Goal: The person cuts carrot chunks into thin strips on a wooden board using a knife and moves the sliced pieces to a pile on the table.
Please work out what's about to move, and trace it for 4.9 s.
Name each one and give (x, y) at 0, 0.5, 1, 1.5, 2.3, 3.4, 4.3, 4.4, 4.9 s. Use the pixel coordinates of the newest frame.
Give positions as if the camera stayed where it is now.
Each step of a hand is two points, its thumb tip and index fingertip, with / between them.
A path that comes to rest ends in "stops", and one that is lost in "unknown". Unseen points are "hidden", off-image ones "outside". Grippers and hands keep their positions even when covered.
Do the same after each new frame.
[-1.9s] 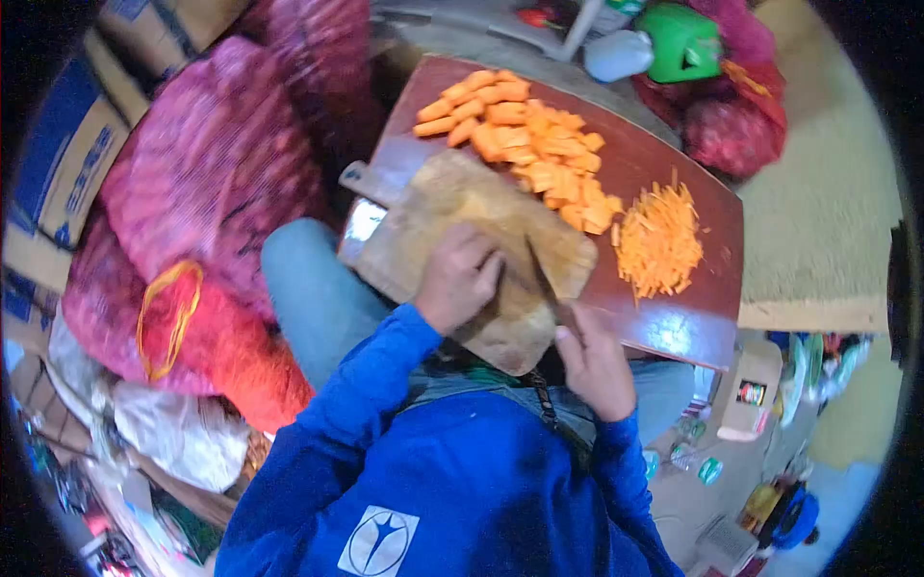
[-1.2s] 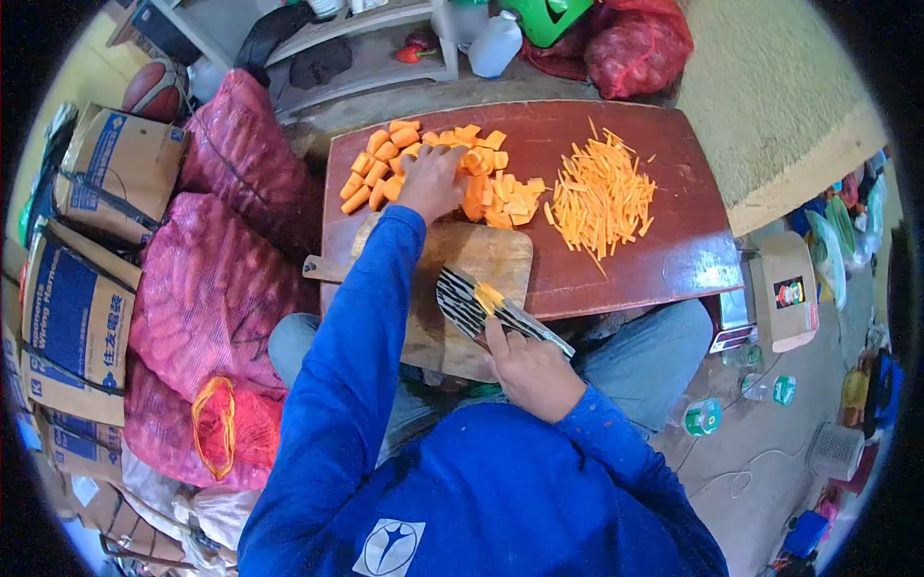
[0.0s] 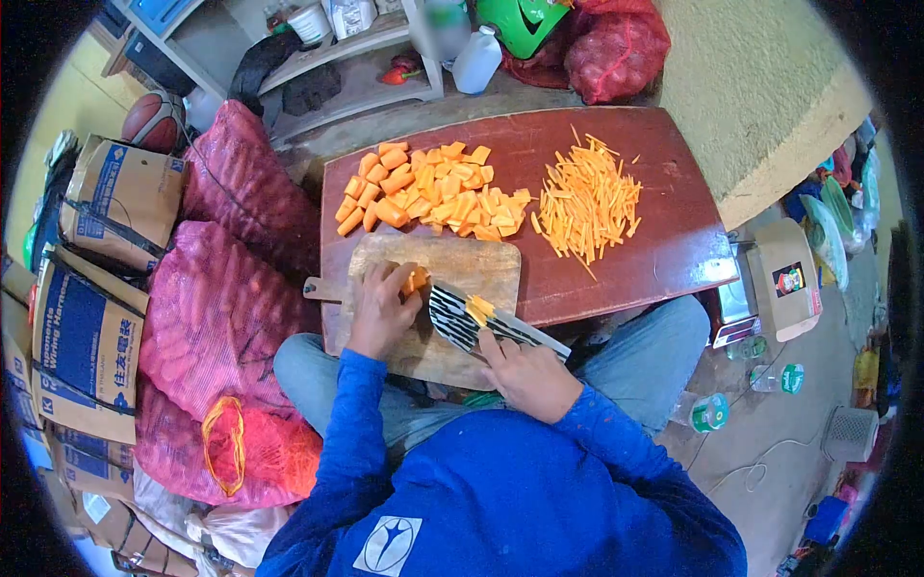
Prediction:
cleaver knife with patterned blade: (482, 326) (505, 316) (489, 301) (555, 257) (593, 208) (442, 306) (428, 306) (431, 310) (431, 316)
small stack of carrot slices: (416, 280) (400, 274) (419, 271) (420, 277) (418, 279) (427, 308) stops
pile of thin carrot strips: (586, 201) (586, 201) (586, 201) (586, 201) (609, 170) (596, 189) stops
left hand: (415, 295)/(412, 266) (495, 286)/(494, 236) (430, 276)/(422, 248) (433, 291)/(421, 262) (436, 292)/(424, 268) (444, 341)/(434, 317) (440, 339)/(437, 314) stops
right hand: (490, 373)/(489, 333) (502, 352)/(496, 317) (515, 331)/(508, 309) (574, 282)/(572, 267) (602, 203)/(603, 202) (465, 331)/(455, 306) (452, 339)/(445, 309) (456, 343)/(449, 310) (459, 352)/(449, 322)

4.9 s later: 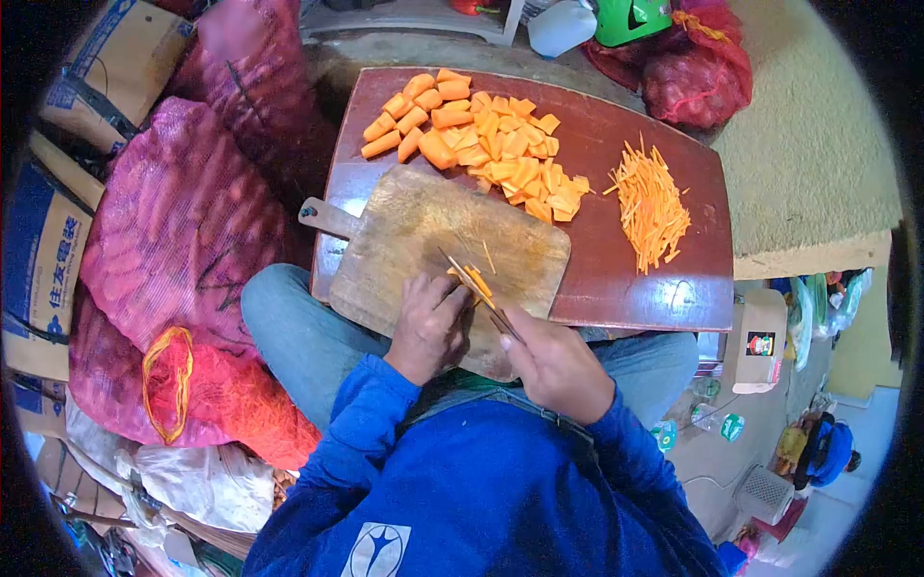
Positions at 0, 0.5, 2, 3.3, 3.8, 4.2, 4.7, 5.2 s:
cleaver knife with patterned blade: (479, 294) (471, 284) (477, 281) (475, 306) (476, 304) (481, 288) (521, 288) (621, 250)
left hand: (461, 311)/(467, 289) (459, 315)/(465, 291) (460, 303)/(459, 283) (449, 317)/(455, 293) (449, 316)/(454, 294) (450, 308)/(453, 292) (437, 297)/(436, 293) (446, 296)/(448, 293)
right hand: (505, 344)/(499, 306) (495, 335)/(491, 299) (508, 322)/(500, 290) (496, 346)/(498, 324) (505, 349)/(497, 328) (506, 344)/(502, 313) (542, 316)/(534, 301) (634, 275)/(627, 265)

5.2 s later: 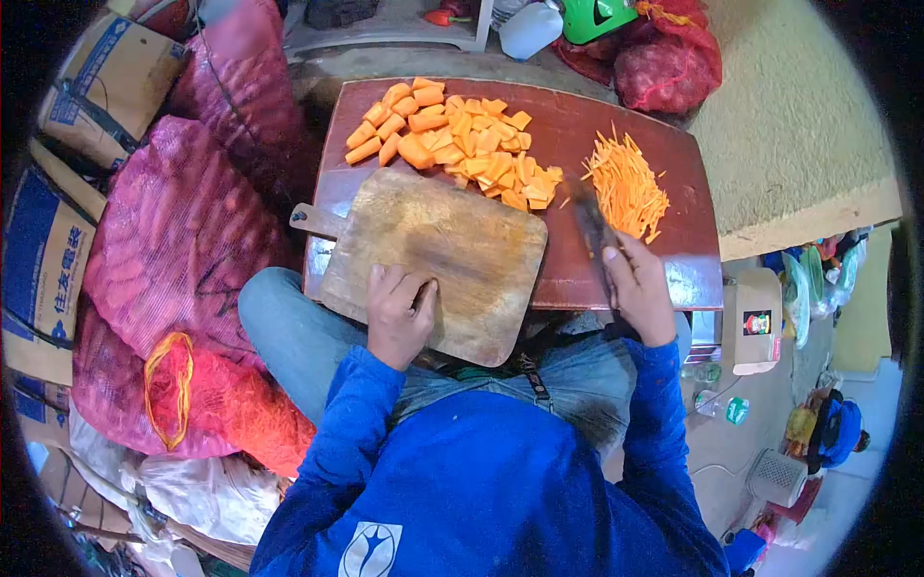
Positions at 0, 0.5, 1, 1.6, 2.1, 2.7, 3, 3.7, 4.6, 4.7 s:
cleaver knife with patterned blade: (593, 228) (620, 230) (625, 213) (606, 229) (604, 240) (600, 238) (598, 253) (512, 274) (525, 277) (525, 276)
short carrot slice: hidden hidden hidden hidden hidden (459, 208) (447, 247) (443, 251) (453, 242) (452, 249)
flat carrot slice: hidden hidden hidden hidden hidden hidden (437, 243) (418, 225) stops
left hand: (429, 285)/(430, 281) (433, 285)/(432, 280) (432, 285)/(433, 278) (440, 280)/(438, 275) (497, 182)/(492, 164) (450, 219)/(445, 212) (426, 252)/(425, 247) (434, 267)/(434, 247) (461, 279)/(459, 252) (452, 270)/(447, 243)
right hand: (608, 250)/(602, 243) (628, 253)/(626, 244) (635, 225)/(634, 215) (617, 250)/(614, 240) (634, 245)/(616, 235) (629, 242)/(611, 236) (634, 256)/(612, 243) (539, 313)/(532, 279) (563, 319)/(551, 284) (558, 315)/(547, 283)

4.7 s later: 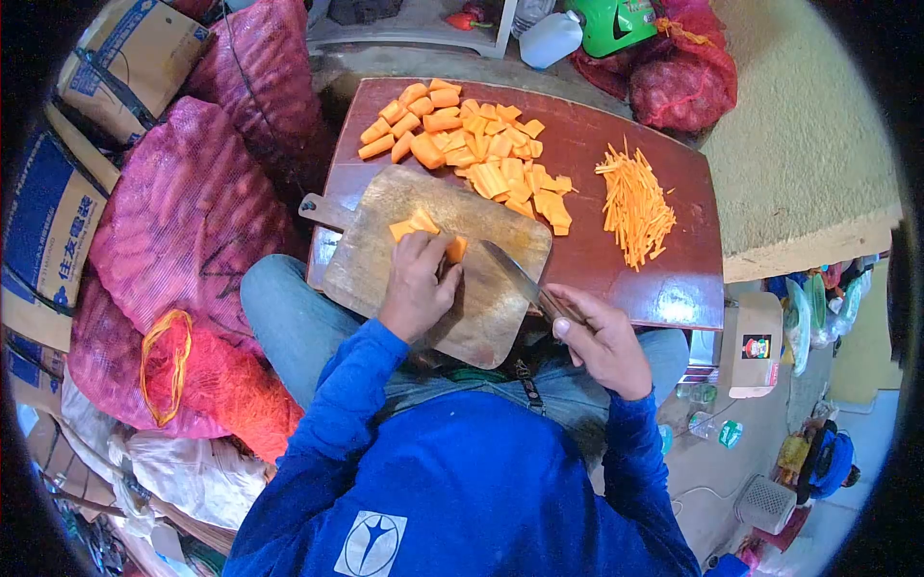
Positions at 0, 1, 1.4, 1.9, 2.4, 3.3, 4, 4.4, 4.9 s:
cleaver knife with patterned blade: (525, 280) (530, 288) (498, 300) (522, 301) (579, 312) (546, 269) (536, 277) (530, 245) (531, 256)
short carrot slice: (456, 250) (458, 261) (453, 263) (484, 270) (491, 277) stops
left hand: (454, 269)/(452, 242) (451, 268)/(456, 252) (429, 270)/(429, 254) (474, 289)/(482, 267) (488, 291)/(491, 267) (497, 231)/(492, 199) (461, 220)/(454, 194) (336, 231)/(308, 211) (342, 224)/(310, 207)
right hand: (556, 321)/(547, 289) (565, 320)/(553, 291) (531, 341)/(524, 303) (575, 343)/(558, 307) (606, 349)/(593, 312) (556, 316)/(562, 277) (541, 329)/(550, 288) (533, 306)/(542, 263) (530, 310)/(527, 273)

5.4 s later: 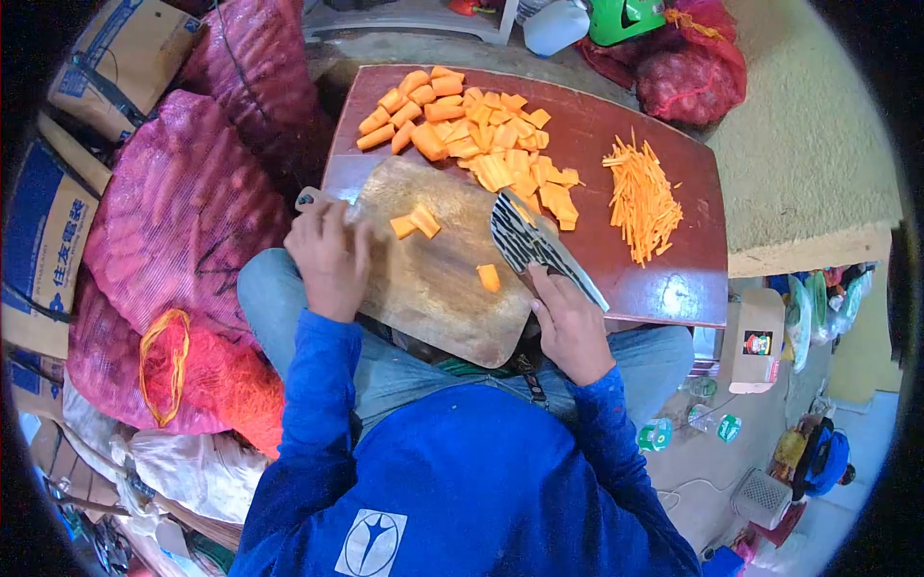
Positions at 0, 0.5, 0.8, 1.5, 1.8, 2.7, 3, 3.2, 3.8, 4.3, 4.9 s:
cleaver knife with patterned blade: (537, 247) (526, 272) (519, 306) (505, 287) (495, 273) (500, 288) (494, 276) (486, 264) (495, 305) (488, 285) (482, 280)
flat carrot slice: (424, 221) (424, 221) (424, 221) (424, 221) (424, 221) (424, 221) (424, 221) (424, 221) (428, 220) (465, 267) (462, 267)
left hand: (362, 222)/(337, 200) (473, 295)/(483, 266) (473, 301)/(488, 276) (481, 299)/(488, 272) (479, 301)/(485, 275) (476, 302)/(481, 273) (474, 306)/(481, 274) (475, 307)/(482, 278) (426, 237)/(419, 210) (459, 296)/(462, 271) (462, 287)/(462, 264)
right hand: (538, 308)/(534, 267) (536, 330)/(546, 286) (537, 353)/(543, 304) (529, 349)/(529, 303) (520, 331)/(520, 288) (523, 342)/(521, 303) (518, 330)/(518, 288) (507, 312)/(506, 272) (525, 351)/(519, 314) (514, 336)/(512, 296) (502, 331)/(503, 288)

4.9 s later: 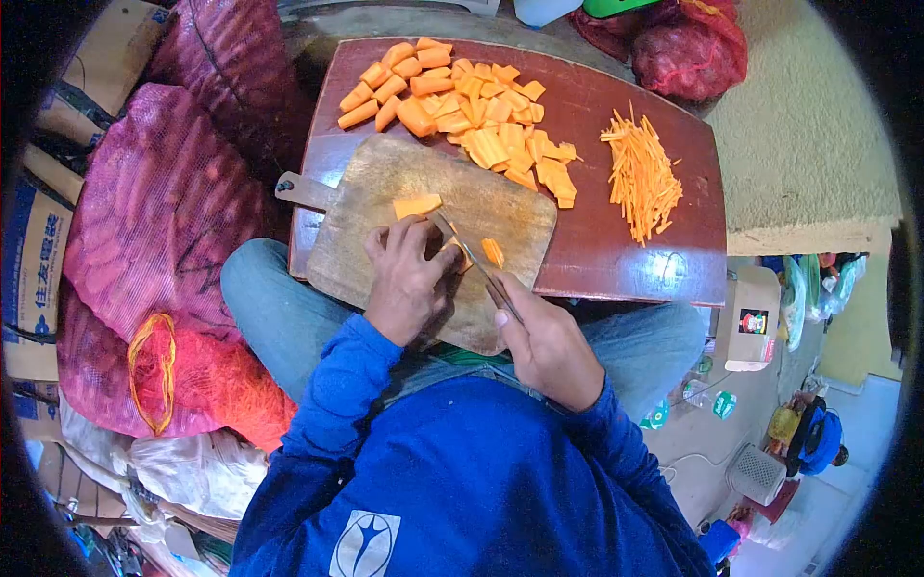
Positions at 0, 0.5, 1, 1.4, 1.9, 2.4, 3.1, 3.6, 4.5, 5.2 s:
cleaver knife with patterned blade: (479, 267) (479, 282) (470, 270) (469, 278) (464, 271) (482, 279) (477, 255) (476, 281) (440, 253) (437, 257)
flat carrot slice: (456, 251) (466, 262) (470, 266) (471, 268) (471, 262) hidden hidden hidden hidden hidden
tapered carrot slice: (416, 206) (416, 206) (416, 206) (416, 206) (416, 206) (406, 212) (403, 229) (437, 259) (434, 252) (429, 254)
left hand: (456, 272)/(456, 249) (450, 276)/(455, 256) (447, 281)/(453, 259) (443, 279)/(446, 256) (442, 281)/(446, 260) (410, 225)/(406, 204) (433, 254)/(422, 227) (451, 283)/(442, 263) (442, 281)/(442, 262) (438, 282)/(441, 262)
right hand: (502, 321)/(501, 274) (498, 336)/(498, 292) (496, 324)/(494, 275) (497, 334)/(495, 287) (490, 318)/(489, 272) (523, 328)/(515, 294) (505, 301)/(498, 260) (502, 327)/(497, 283) (470, 306)/(468, 261) (464, 304)/(462, 260)

